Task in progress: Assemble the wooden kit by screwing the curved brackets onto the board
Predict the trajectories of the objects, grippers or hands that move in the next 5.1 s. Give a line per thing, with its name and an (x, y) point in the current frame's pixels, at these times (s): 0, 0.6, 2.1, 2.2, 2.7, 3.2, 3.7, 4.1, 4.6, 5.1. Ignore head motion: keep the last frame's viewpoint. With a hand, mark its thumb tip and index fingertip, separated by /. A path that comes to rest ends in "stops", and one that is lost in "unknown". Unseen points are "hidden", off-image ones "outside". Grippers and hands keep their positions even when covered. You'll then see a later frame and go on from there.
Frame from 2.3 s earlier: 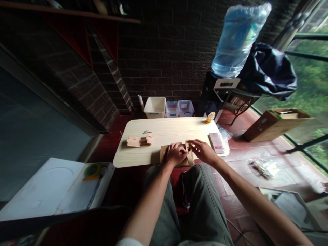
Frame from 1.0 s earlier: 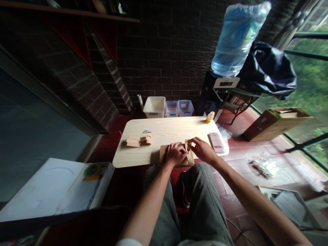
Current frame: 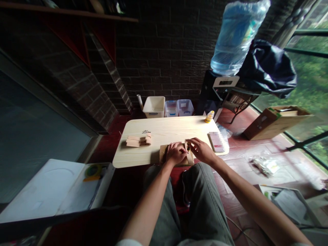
left hand: (186, 152)/(185, 153) (186, 152)/(185, 153) (184, 154)/(185, 151) (183, 154)/(184, 147) (182, 148)/(181, 145) (182, 141)/(180, 143) stops
right hand: (190, 147)/(185, 141) (191, 146)/(187, 143) (192, 147)/(190, 146) (190, 147)/(189, 146) (189, 147)/(188, 144) (189, 143)/(188, 141) (188, 142)/(186, 139) (190, 140)/(187, 138) stops

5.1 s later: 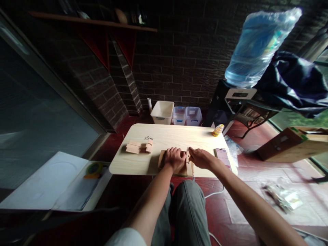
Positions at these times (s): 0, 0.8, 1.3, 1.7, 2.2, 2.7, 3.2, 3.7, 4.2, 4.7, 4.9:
right hand: (192, 157)/(190, 153) (192, 158)/(191, 154) (192, 159)/(193, 156) (190, 159)/(188, 156) (190, 159)/(188, 155) (188, 159)/(187, 155) (187, 158)/(183, 156) (188, 157)/(183, 155) (190, 157)/(190, 156) stops

